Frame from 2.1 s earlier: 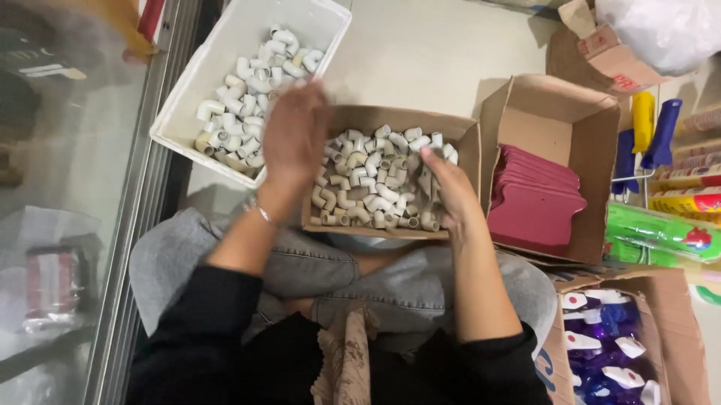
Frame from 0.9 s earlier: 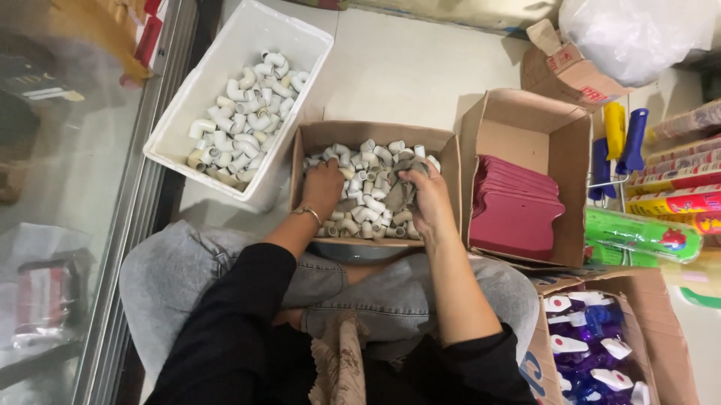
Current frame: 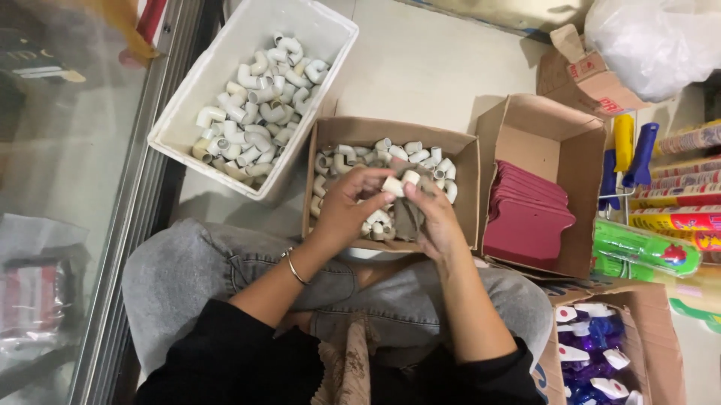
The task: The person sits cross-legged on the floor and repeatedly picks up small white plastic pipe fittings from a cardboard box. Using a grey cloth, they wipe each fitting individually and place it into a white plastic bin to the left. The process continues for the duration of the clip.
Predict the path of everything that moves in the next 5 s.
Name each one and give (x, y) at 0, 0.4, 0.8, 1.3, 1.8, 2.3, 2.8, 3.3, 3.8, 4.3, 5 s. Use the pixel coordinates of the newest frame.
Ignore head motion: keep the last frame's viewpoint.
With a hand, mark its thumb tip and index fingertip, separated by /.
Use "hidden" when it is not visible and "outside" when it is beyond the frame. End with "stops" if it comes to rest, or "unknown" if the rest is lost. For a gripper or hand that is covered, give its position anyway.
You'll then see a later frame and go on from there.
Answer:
grey cloth: (410, 205) (421, 200) (407, 188) (424, 203) (414, 197) (412, 200) (412, 216) (439, 199) (433, 197) (392, 174) (420, 191)
white plastic pipe elbow: (400, 183) (397, 187) (385, 178) (378, 172) (395, 180) (382, 170) (405, 201) hidden hidden hidden hidden
white plastic pipe elbow: hidden hidden hidden hidden hidden hidden hidden hidden hidden (375, 190) (400, 175)
left hand: (395, 194)/(392, 168) (392, 188)/(389, 182) (396, 186)/(385, 174) (371, 170)/(370, 166) (389, 187)/(388, 180) (385, 183)/(368, 164) (401, 208)/(406, 198) (312, 72)/(306, 49) (362, 191)/(364, 184) (389, 196)/(378, 180) (387, 177)/(389, 179)
right hand: (403, 181)/(400, 175) (388, 201)/(409, 177) (391, 187)/(390, 163) (409, 192)/(400, 182) (395, 190)/(404, 165) (400, 187)/(401, 176) (407, 178)/(399, 191) (453, 158)/(434, 177) (451, 160)/(438, 169) (381, 188)/(382, 175) (390, 193)/(416, 178)

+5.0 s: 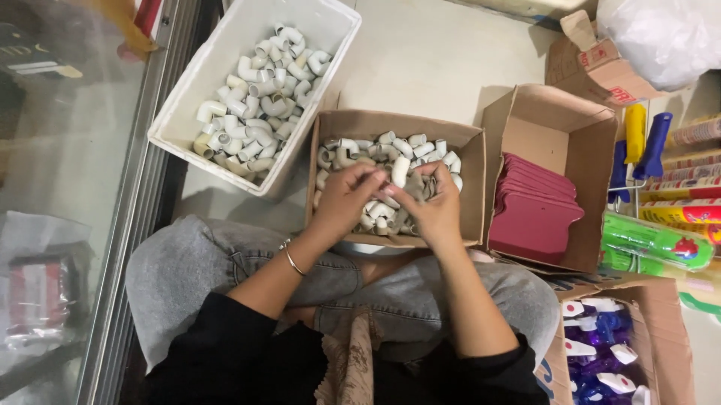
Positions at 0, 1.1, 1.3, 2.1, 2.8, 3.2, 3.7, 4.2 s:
grey cloth: (420, 187) (421, 190) (396, 172) (463, 175) (452, 175) (398, 167) (405, 194) (415, 196)
white plastic pipe elbow: (400, 171) (382, 167) (384, 188) hidden hidden hidden hidden hidden
yellowed plastic pipe elbow: hidden hidden hidden hidden (372, 160) (377, 181) (388, 192) (392, 175)
left hand: (386, 173)/(389, 176) (386, 179)/(372, 164) (392, 197)/(389, 182) (358, 90)/(355, 83) (383, 177)/(373, 165) (390, 190)/(375, 173) (392, 203)/(389, 185) (388, 178)/(386, 172)
right hand: (389, 190)/(416, 174) (404, 181)/(407, 171) (390, 184)/(388, 169) (455, 177)/(467, 150) (443, 160)/(444, 150) (397, 183)/(387, 165) (404, 180)/(394, 173) (386, 193)/(401, 180)

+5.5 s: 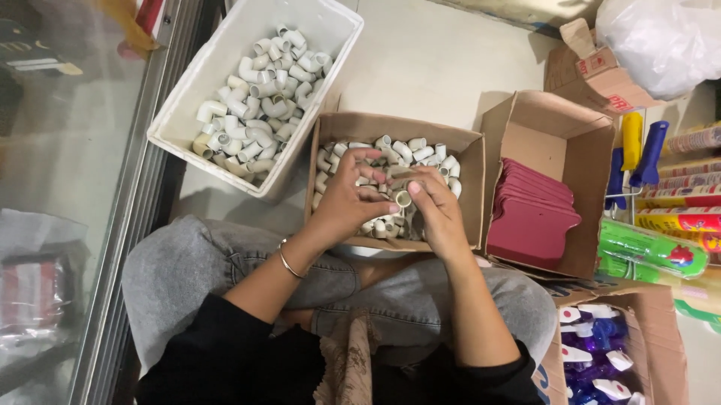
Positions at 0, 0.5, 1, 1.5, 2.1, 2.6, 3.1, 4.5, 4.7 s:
grey cloth: (412, 197) (393, 180) (418, 175) (428, 187) (457, 189) (458, 180) (387, 188) (409, 194) (403, 192)
yellowed plastic pipe elbow: (402, 199) (378, 193) (393, 208) (393, 184) (284, 52) (294, 47) stops
white plastic pipe elbow: hidden hidden hidden hidden hidden hidden (370, 178) (381, 167) (386, 168)
left hand: (399, 209)/(375, 155) (389, 211)/(382, 194) (388, 199)/(395, 194) (394, 197)/(384, 167) (300, 59)/(316, 74) (350, 171)/(337, 168) (372, 171)/(367, 183) (373, 159)/(382, 162) (380, 171)/(372, 161)
right hand: (411, 184)/(395, 185) (383, 200)/(379, 194) (409, 196)/(394, 185) (435, 179)/(416, 166) (468, 161)/(460, 159) (451, 170)/(460, 161) (374, 202)/(385, 180) (409, 180)/(411, 163) (388, 189)/(393, 172)

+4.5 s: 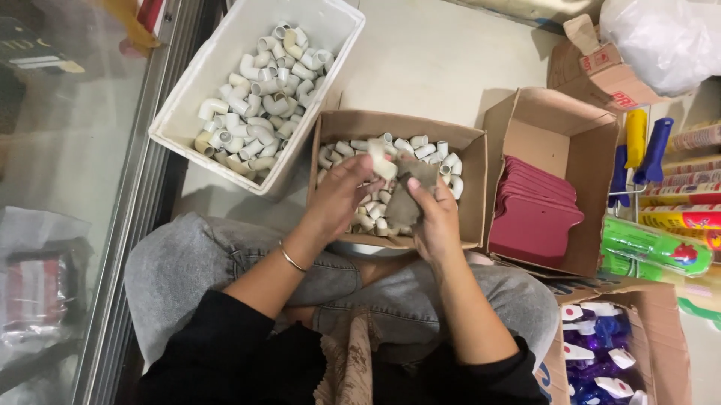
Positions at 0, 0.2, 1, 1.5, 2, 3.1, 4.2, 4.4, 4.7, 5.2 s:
grey cloth: (410, 191) (404, 189) (405, 185) (416, 189) (451, 180) (396, 179) (404, 202) (424, 206) (416, 194) (419, 208)
white plastic pipe elbow: (382, 164) (387, 166) (381, 186) (397, 178) (328, 71) hidden hidden hidden hidden hidden
cream plastic pipe elbow: hidden hidden hidden hidden hidden (375, 181) (390, 171) (391, 174) (398, 188) (399, 177)
left hand: (373, 156)/(382, 159) (381, 168)/(372, 159) (391, 192)/(390, 177) (392, 190)/(396, 174) (323, 89)/(315, 46) (385, 188)/(376, 171) (382, 173)/(384, 162) (383, 170)/(395, 159) (392, 185)/(401, 177) (403, 182)/(394, 157)
right hand: (410, 177)/(411, 160) (389, 186)/(393, 169) (387, 193)/(395, 171) (413, 178)/(409, 168) (438, 166)/(444, 164) (386, 183)/(382, 170) (393, 195)/(400, 192) (400, 189)/(409, 184) (390, 196)/(404, 174) (390, 186)/(405, 187)

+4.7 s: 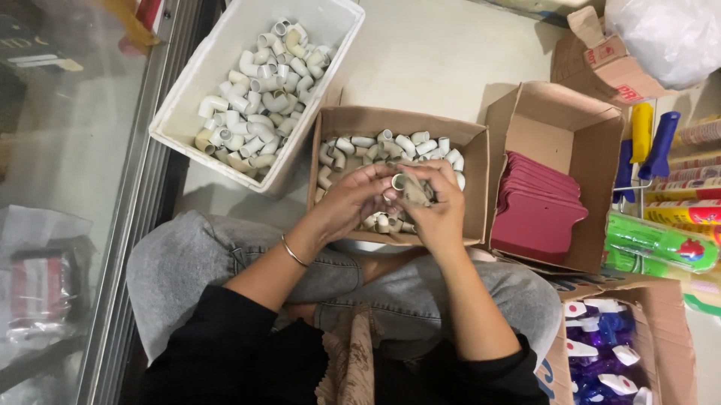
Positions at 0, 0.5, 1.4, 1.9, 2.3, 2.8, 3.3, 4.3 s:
grey cloth: (416, 189) (418, 204) (452, 174) (469, 169) (457, 169) (410, 184) (421, 191) (412, 195)
cream plastic pipe elbow: (398, 183) (398, 172) (313, 56) hidden hidden hidden hidden hidden
white plastic pipe elbow: hidden hidden hidden hidden (372, 160) (398, 181) (394, 174) (389, 170)
left hand: (391, 180)/(401, 172) (402, 177)/(393, 152) (300, 55)/(298, 50) (344, 162)/(338, 159) (375, 173)/(365, 170) (402, 198)/(395, 181) (386, 171)/(389, 176) (380, 165)/(379, 154)
right hand: (389, 192)/(403, 169) (390, 181)/(404, 182) (472, 147)/(455, 154) (460, 167)/(466, 156) (450, 165)/(457, 154) (412, 164)/(396, 157) (406, 181)/(405, 166) (410, 180)/(410, 167)

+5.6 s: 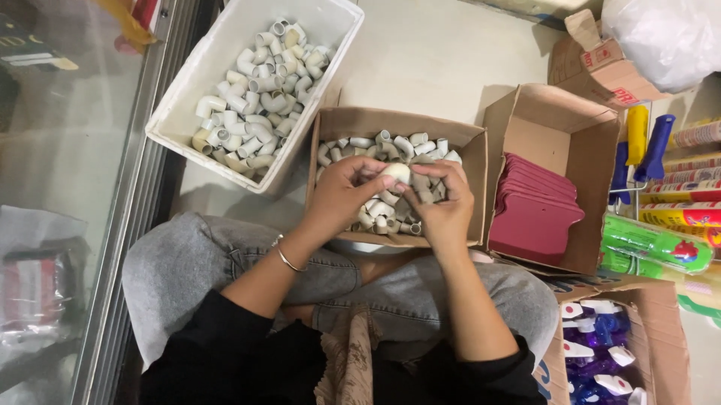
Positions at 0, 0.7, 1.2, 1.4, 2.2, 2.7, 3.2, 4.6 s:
grey cloth: (421, 189) (426, 188) (447, 179) (449, 175) (431, 172) (416, 189) (404, 193) (398, 197)
white plastic pipe elbow: (395, 174) (376, 127) hidden hidden hidden hidden hidden hidden
white plastic pipe elbow: hidden hidden hidden hidden (396, 174) (395, 195) (377, 185) (384, 176)
left hand: (396, 181)/(391, 167) (372, 142)/(361, 127) (343, 160)/(341, 161) (339, 154)/(335, 148) (397, 187)/(387, 182) (397, 194)/(397, 177) (385, 193)/(382, 167) (388, 179)/(381, 170)
right hand: (392, 186)/(413, 167) (427, 161)/(408, 161) (456, 167)/(442, 163) (462, 164)/(447, 157) (424, 161)/(425, 141) (402, 172)/(406, 165) (386, 195)/(392, 159) (396, 181)/(400, 183)

